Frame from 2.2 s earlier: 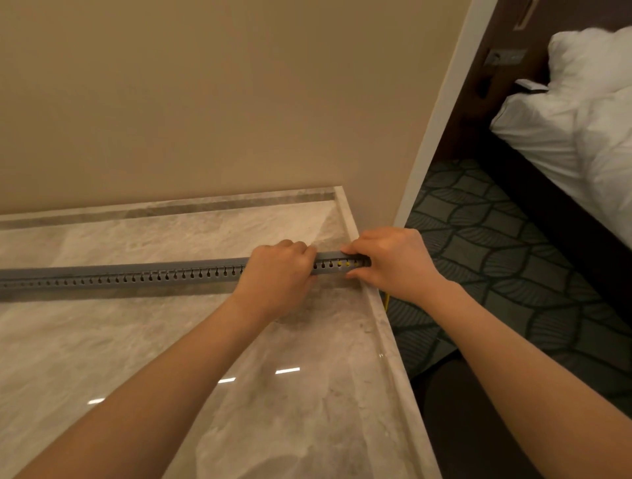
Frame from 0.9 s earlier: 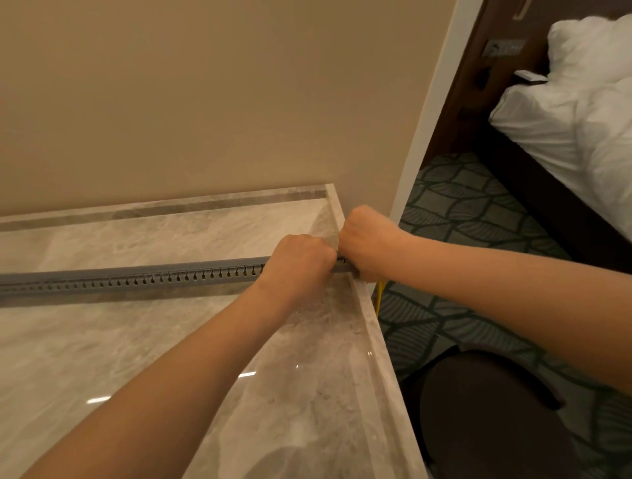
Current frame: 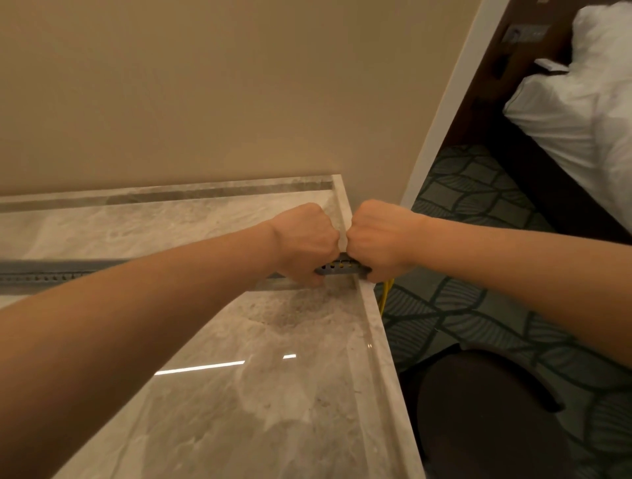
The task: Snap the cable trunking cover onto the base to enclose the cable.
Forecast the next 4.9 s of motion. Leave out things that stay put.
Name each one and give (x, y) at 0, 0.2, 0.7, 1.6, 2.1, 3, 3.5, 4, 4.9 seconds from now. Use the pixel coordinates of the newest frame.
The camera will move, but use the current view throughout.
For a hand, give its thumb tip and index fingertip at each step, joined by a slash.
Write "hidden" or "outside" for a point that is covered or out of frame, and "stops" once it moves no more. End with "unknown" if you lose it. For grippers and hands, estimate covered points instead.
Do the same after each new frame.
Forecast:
long grey slotted cable trunking: (109, 267) (98, 269) (121, 267) (126, 268) (140, 268) (129, 265) (155, 257) (189, 224) (178, 206)
left hand: (325, 268)/(307, 252) (327, 274)/(306, 255) (329, 272)/(300, 256) (303, 269)/(276, 262) (279, 278)/(256, 259) (258, 279)/(239, 250) (171, 267)/(159, 258) (184, 224)/(170, 208) (174, 205)/(159, 184)
right hand: (365, 264)/(381, 255) (367, 270)/(383, 258) (332, 269)/(364, 252) (316, 275)/(340, 258) (315, 285)/(330, 260) (264, 285)/(277, 261) (256, 270)/(275, 250) (259, 213)/(269, 197) (271, 193)/(263, 171)

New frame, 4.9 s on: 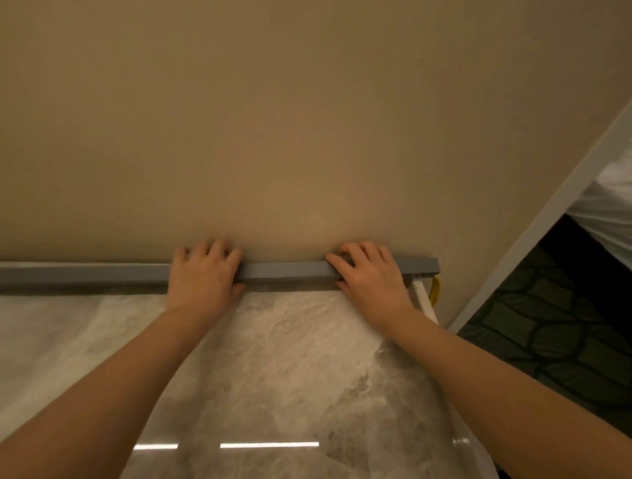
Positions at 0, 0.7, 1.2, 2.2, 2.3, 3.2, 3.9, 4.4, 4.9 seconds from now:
long grey slotted cable trunking: (227, 274) (123, 276) (123, 276) (52, 289) (74, 293) (107, 276) (103, 276) (99, 278) (96, 283)
yellow cable: (434, 289) (434, 289) (434, 289) (434, 289) (434, 289) outside outside outside outside
left hand: (240, 288)/(229, 265) outside unknown
right hand: (341, 283)/(336, 259) (38, 371)/(47, 322) outside outside outside outside outside outside outside

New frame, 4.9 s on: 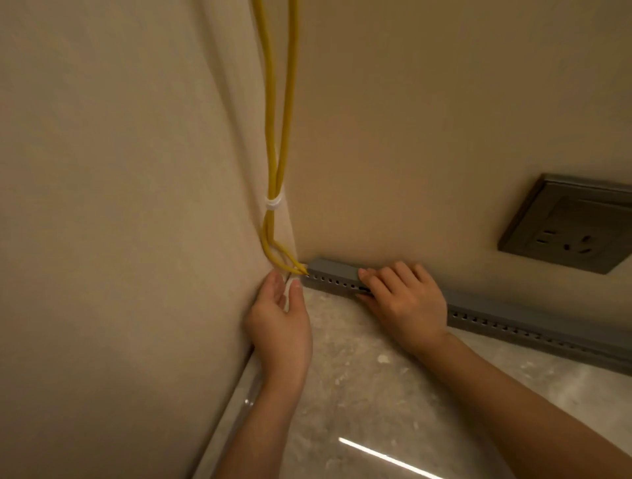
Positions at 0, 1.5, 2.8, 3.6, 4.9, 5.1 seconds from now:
long grey slotted cable trunking: (474, 315) (465, 307) (550, 320) (557, 321) (622, 329) (630, 331)
left hand: (291, 281)/(278, 267) (333, 294)/(315, 254) (353, 283)/(331, 258) (422, 276)/(437, 307) (560, 304)/(595, 336) (560, 308)/(593, 335)
right hand: (359, 281)/(369, 270) (346, 272)/(350, 260) (466, 297)/(455, 305) (500, 303)/(481, 324) (600, 362)/(590, 354) (598, 360)/(590, 355)

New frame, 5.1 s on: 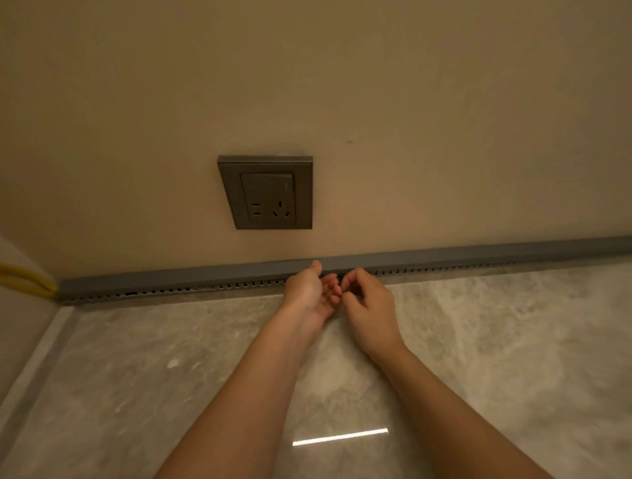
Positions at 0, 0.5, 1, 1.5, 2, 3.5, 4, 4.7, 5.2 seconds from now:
long grey slotted cable trunking: (380, 264) (398, 264) (414, 262) (412, 261) (422, 262) (468, 258) (476, 259) (539, 255) (559, 253)
left hand: (320, 262)/(337, 277) (319, 263)/(337, 276) (316, 268)/(338, 276) (405, 255)/(429, 277) (405, 256)/(430, 278) (480, 249)/(504, 274) (482, 247)/(505, 274) (575, 239)/(585, 264) (576, 238)/(586, 262)
right hand: (344, 294)/(340, 292) (442, 269)/(432, 280) (441, 270)/(437, 281) (439, 270)/(435, 280) (528, 242)/(512, 272) (523, 247)/(502, 274) (589, 247)/(580, 269) (607, 245)/(591, 266) outside

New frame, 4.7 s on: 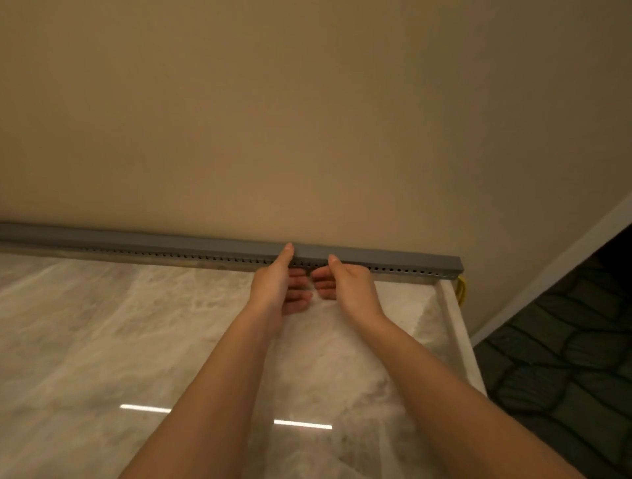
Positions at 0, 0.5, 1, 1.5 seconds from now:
long grey slotted cable trunking: (227, 251) (254, 253) (256, 253) (265, 253)
left hand: (290, 242)/(305, 271) (291, 241)/(308, 270) (287, 243)/(307, 270) (334, 248)/(346, 271)
right hand: (329, 254)/(312, 274) (448, 268)/(479, 255) (442, 280)/(453, 256) (452, 296)/(447, 308)

